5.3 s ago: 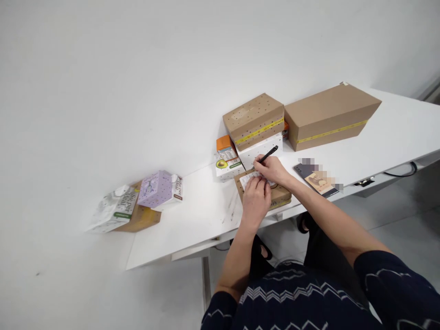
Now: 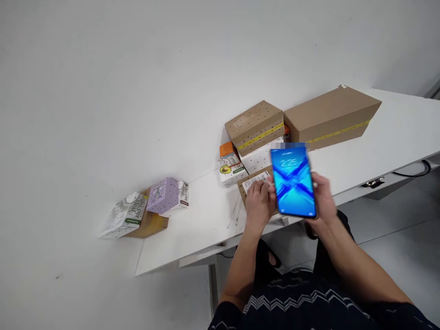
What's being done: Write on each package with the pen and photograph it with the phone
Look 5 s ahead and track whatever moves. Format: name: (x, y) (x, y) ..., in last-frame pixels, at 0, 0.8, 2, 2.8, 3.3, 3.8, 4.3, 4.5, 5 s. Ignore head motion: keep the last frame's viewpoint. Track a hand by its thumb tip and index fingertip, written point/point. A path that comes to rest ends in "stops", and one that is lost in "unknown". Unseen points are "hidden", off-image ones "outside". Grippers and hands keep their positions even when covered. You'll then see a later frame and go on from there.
small brown cardboard box with shipping label: (256, 188) (265, 196) hidden (205, 176) stops
smartphone: (293, 182) (326, 177) stops
purple dotted box: (164, 196) (164, 196) (164, 196) (214, 197) (253, 198) (267, 197) (260, 198) (261, 198) (256, 200)
left hand: (271, 190)/(269, 185) (240, 208)/(236, 200) unknown
right hand: (305, 171)/(278, 170) (307, 186)/(298, 182) (247, 209)/(244, 206) (248, 212)/(244, 212) (272, 202)/(267, 199) (282, 204)/(278, 194) (280, 210)/(276, 199) stops

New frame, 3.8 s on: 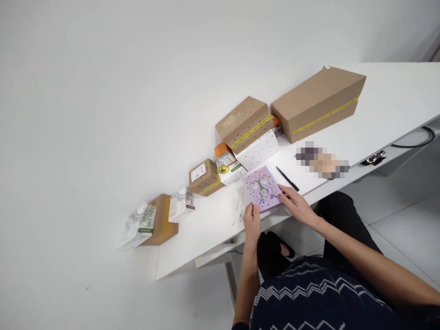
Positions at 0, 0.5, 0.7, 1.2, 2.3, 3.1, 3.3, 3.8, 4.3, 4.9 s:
black pen: (287, 179) (287, 179) (287, 179) (287, 179) (287, 179) (296, 177) (293, 185) (285, 156) (262, 167) (263, 168)
purple dotted box: (263, 190) (257, 191) (258, 191) (253, 194) (259, 192) (266, 201) (268, 201) (266, 191) stops
left hand: (255, 204)/(258, 203) (259, 212)/(258, 204) (253, 210)/(254, 204) (236, 201)/(229, 194) (239, 198)/(236, 192) (254, 198)/(248, 194) (253, 196)/(250, 195) (269, 200)/(261, 189) (290, 198)/(277, 185) (290, 199)/(276, 189)
right hand: (279, 195)/(274, 185) (278, 200)/(274, 191) (279, 200)/(274, 190) (278, 197)/(272, 191) (287, 195)/(278, 184) (296, 177)/(289, 173) (293, 183)/(289, 181) (279, 163)/(284, 155) (255, 164)/(255, 168) (250, 171)/(257, 177)

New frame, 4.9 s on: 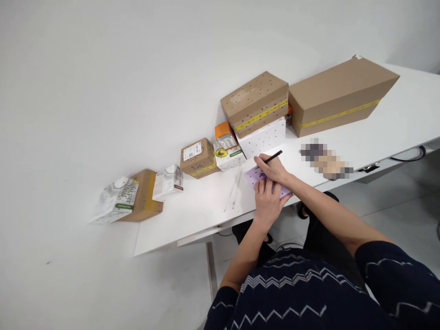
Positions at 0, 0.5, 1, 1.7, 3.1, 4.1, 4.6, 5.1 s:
black pen: (269, 159) (267, 161) (267, 161) (284, 172) stops
smartphone: (325, 160) (325, 160) (325, 160) (325, 160) (260, 190) (257, 186) (258, 186) (285, 172)
left hand: (291, 194)/(278, 183) (291, 194)/(278, 185) (290, 195)/(278, 183) (281, 195)/(274, 184) unknown
right hand: (256, 159)/(262, 167) (254, 161)/(260, 168) (254, 160)/(261, 168) (282, 168)/(275, 163) (267, 178)/(246, 184) (266, 176)/(245, 176) (265, 175)/(243, 176) (294, 164)/(271, 165)

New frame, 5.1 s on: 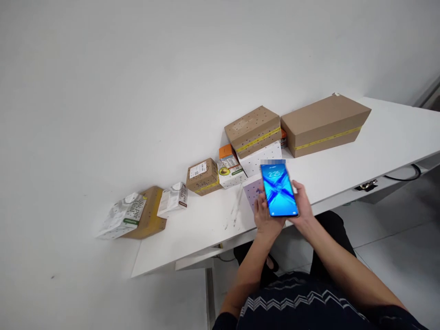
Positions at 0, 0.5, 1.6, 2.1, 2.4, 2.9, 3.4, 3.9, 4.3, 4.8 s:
smartphone: (279, 189) (306, 178) stops
purple dotted box: hidden (249, 208) (185, 181) (189, 166) stops
white carton with chocolate pictures: (173, 199) (173, 199) (173, 199) (173, 199) (173, 199) (172, 198) (174, 198) (198, 226) (252, 210) (260, 201)
right hand: (287, 181)/(267, 182) (301, 184)/(301, 172) (261, 213)/(259, 217) (262, 215)/(264, 220) (263, 215)/(265, 221) (263, 217)/(264, 221) (261, 213)/(265, 221) (262, 213)/(266, 222) (280, 193)/(279, 184) (287, 192)/(284, 191)

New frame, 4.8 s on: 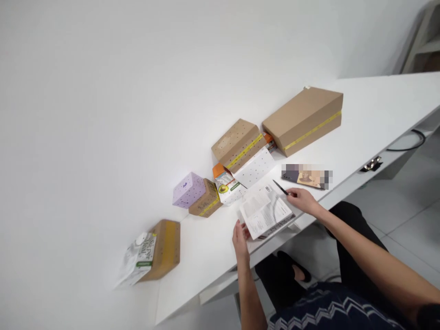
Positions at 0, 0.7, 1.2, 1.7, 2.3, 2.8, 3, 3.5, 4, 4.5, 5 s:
black pen: (283, 189) (287, 187) (285, 186) (286, 185) (277, 175) (296, 176) (305, 179) (268, 180) (268, 183) (268, 183) (296, 162)
white carton with chocolate pictures: (265, 210) (263, 207) (254, 202) (256, 204) (258, 206) (262, 200) (262, 200) (256, 198) (255, 198) (255, 197) (260, 199)
left hand: (237, 221)/(238, 218) (253, 221)/(239, 212) (252, 221)/(238, 214) (239, 224)/(241, 218) (269, 231)/(250, 212) (282, 217)/(268, 206) (285, 214)/(275, 204) stops
right hand: (288, 195)/(284, 194) (279, 197)/(278, 189) (277, 199)/(272, 188) (282, 190)/(278, 194) (269, 181)/(270, 180) (292, 171)/(279, 172) (288, 171)/(281, 173) (258, 190)/(260, 191) (259, 190)/(265, 196) (259, 191)/(264, 195) (280, 171)/(281, 178)

